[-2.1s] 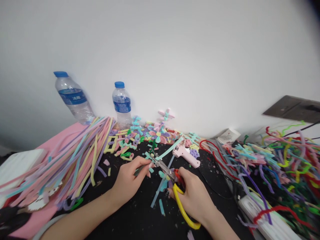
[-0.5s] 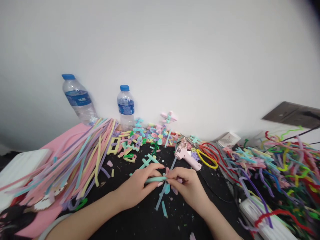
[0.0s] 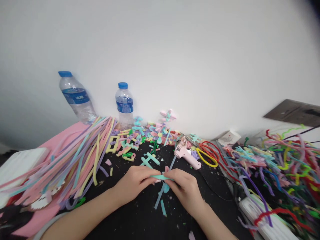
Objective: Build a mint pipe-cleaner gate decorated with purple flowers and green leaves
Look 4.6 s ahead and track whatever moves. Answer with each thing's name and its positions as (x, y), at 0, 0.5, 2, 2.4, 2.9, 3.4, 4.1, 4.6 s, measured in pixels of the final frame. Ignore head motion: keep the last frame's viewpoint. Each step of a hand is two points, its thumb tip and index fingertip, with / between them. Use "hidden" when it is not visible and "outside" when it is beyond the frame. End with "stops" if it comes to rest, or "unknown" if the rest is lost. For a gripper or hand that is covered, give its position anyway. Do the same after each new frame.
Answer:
mint pipe-cleaner gate: (149, 160) (149, 160) (155, 162) (154, 160) (160, 173) (162, 176) stops
short mint pipe-cleaner piece: (160, 177) (161, 178) (166, 165) (173, 174) (168, 181) (167, 185) (167, 188) (166, 188)
left hand: (157, 178)/(163, 176) (155, 177)/(160, 178) (152, 160)/(148, 162) (150, 156)/(148, 158) (159, 170)/(157, 170) (162, 178)/(159, 173) (162, 180)/(163, 174) (162, 180)/(163, 174)
right hand: (167, 179)/(162, 178) (168, 177)/(165, 183) (170, 174)/(167, 170) (177, 171)/(169, 166) (172, 173)/(172, 174) (169, 175)/(166, 173) (168, 175)/(168, 174) (172, 172)/(166, 172)

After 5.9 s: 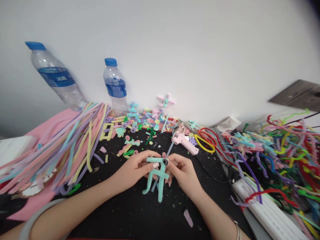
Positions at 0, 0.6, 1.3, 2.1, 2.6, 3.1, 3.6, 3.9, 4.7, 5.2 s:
pink hot glue gun: (182, 139) (182, 139) (182, 139) (182, 139) (182, 139) (194, 135) (179, 153) stops
mint pipe-cleaner gate: (157, 171) (141, 165) (139, 163) (136, 175) (143, 185) (140, 174) stops
short mint pipe-cleaner piece: (162, 183) (164, 175) (179, 162) (170, 165) (161, 164) (150, 154) (148, 151) stops
left hand: (158, 164)/(162, 159) (147, 147)/(153, 154) (143, 145)/(151, 155) (154, 154)/(151, 170) (162, 168)/(162, 174) (153, 155)/(155, 154) (150, 154)/(151, 151) (150, 156)/(152, 152) (148, 153)/(150, 151) (148, 152)/(151, 149)
right hand: (164, 161)/(164, 166) (169, 159)/(173, 161) (182, 151)/(178, 152) (168, 162)/(169, 156) (174, 155)/(171, 152) (190, 141)/(190, 139) (171, 160)/(171, 160) (171, 160)/(174, 165) (172, 160)/(172, 161) (172, 160)/(173, 164)

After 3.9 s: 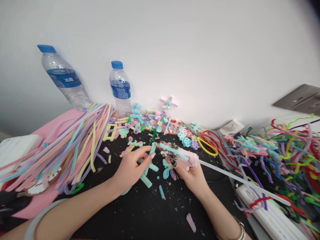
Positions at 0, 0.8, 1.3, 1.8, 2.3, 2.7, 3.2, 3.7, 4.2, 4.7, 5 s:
pink hot glue gun: (182, 156) (181, 156) (182, 156) (181, 156) (180, 157) (179, 157) (181, 154) (188, 139) (186, 141) stops
mint pipe-cleaner gate: (145, 175) (145, 174) (145, 174) (145, 174) (145, 174) (145, 174) (145, 173) (141, 175) (146, 182) (147, 179) (151, 162)
short mint pipe-cleaner piece: (151, 153) (151, 152) (151, 152) (151, 152) (152, 152) (152, 152) (151, 151) (151, 154) (157, 161) (165, 157) (175, 148)
left hand: (154, 157)/(155, 153) (152, 154)/(153, 152) (152, 154)/(154, 151) (151, 153)/(153, 151) (151, 155)/(154, 152) (152, 155)/(155, 152) (151, 152)/(153, 150) (154, 152)/(151, 156) (159, 163)/(157, 166) (159, 158)/(158, 155) (151, 148)/(153, 145)
right hand: (174, 162)/(177, 167) (175, 162)/(175, 163) (175, 162)/(176, 167) (175, 162)/(174, 163) (174, 162)/(173, 162) (174, 162)/(172, 160) (176, 160)/(177, 165) (189, 147)/(192, 136) (163, 169)/(161, 168) (164, 167)/(166, 167) (175, 156)/(178, 155)

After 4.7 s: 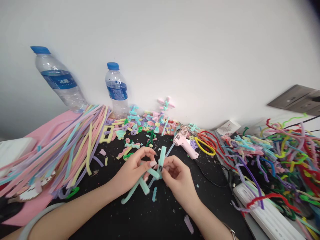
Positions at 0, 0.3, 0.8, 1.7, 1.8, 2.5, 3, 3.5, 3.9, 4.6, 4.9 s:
mint pipe-cleaner gate: (143, 181) (148, 163) (147, 164) (159, 162) (159, 162) (159, 164) (157, 161) (153, 159) (152, 159) (154, 164) (155, 165)
short mint pipe-cleaner piece: (162, 158) (172, 149) (170, 149) (168, 157) (168, 159) (166, 164) (159, 161) (159, 157) (158, 158) (159, 168) (161, 169)
left hand: (155, 159)/(155, 157) (147, 149)/(150, 146) (150, 156)/(146, 151) (145, 160)/(149, 163) (145, 161)/(149, 164) (144, 163)/(150, 166) (150, 154)/(147, 150) (147, 150)/(145, 149) (147, 150)/(144, 149) (150, 153)/(146, 152) (151, 155)/(147, 154)
right hand: (161, 168)/(162, 168) (172, 157)/(175, 156) (173, 158)/(171, 156) (180, 160)/(175, 157) (181, 160)/(176, 157) (179, 162)/(173, 160) (170, 161)/(167, 160) (164, 165)/(162, 164) (163, 167)/(160, 167) (161, 170)/(158, 168) (162, 171)/(160, 168)

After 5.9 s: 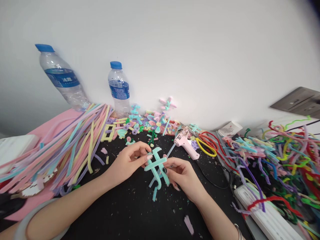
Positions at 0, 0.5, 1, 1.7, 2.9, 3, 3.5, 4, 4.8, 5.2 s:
mint pipe-cleaner gate: (156, 165) (156, 165) (157, 169) (158, 171) (158, 171) (158, 171) (158, 171) (158, 171) (156, 161) (152, 162)
short mint pipe-cleaner piece: (162, 169) (163, 169) (164, 177) (165, 178) (165, 178) (165, 178) (165, 178) (165, 178) (162, 163) (159, 162)
left hand: (151, 155)/(151, 154) (151, 155)/(153, 153) (153, 159)/(153, 156) (153, 160)/(154, 157) (154, 161)/(157, 159) (154, 161)/(157, 159) (154, 161)/(157, 160) (154, 160)/(157, 158) (156, 161)/(154, 159) (147, 161)/(150, 163)
right hand: (164, 171)/(161, 167) (165, 169)/(162, 166) (162, 171)/(159, 168) (163, 170)/(160, 168) (164, 170)/(159, 162) (164, 170)/(159, 161) (164, 170)/(158, 161) (164, 169)/(160, 162) (171, 160)/(169, 159) (189, 153)/(192, 140)

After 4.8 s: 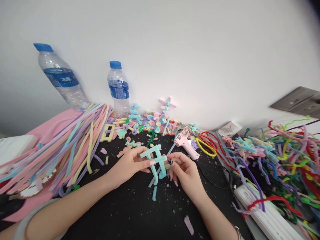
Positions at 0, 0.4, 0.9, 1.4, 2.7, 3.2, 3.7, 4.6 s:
pink hot glue gun: (183, 142) (184, 141) (194, 137) (193, 152) (188, 164) (187, 164) (187, 164) (203, 140)
mint pipe-cleaner gate: (155, 161) (151, 162) (152, 166) (149, 162) (152, 168) (152, 168) (151, 167) (152, 154)
short mint pipe-cleaner piece: (162, 163) (158, 162) (157, 161) (153, 157) (155, 165) (155, 165) (155, 165) (161, 155)
left hand: (156, 161)/(153, 159) (147, 161)/(150, 163) (142, 163)/(150, 166) (138, 160)/(146, 162) (143, 166)/(146, 171) (143, 165)/(147, 172) (143, 164)/(147, 171) (149, 157)/(147, 144)
right hand: (171, 160)/(169, 159) (189, 153)/(192, 140) (196, 150)/(197, 136) (192, 167)/(186, 158) (189, 176)/(184, 172) (188, 175)/(181, 169) (188, 176)/(182, 170) (199, 149)/(195, 143)

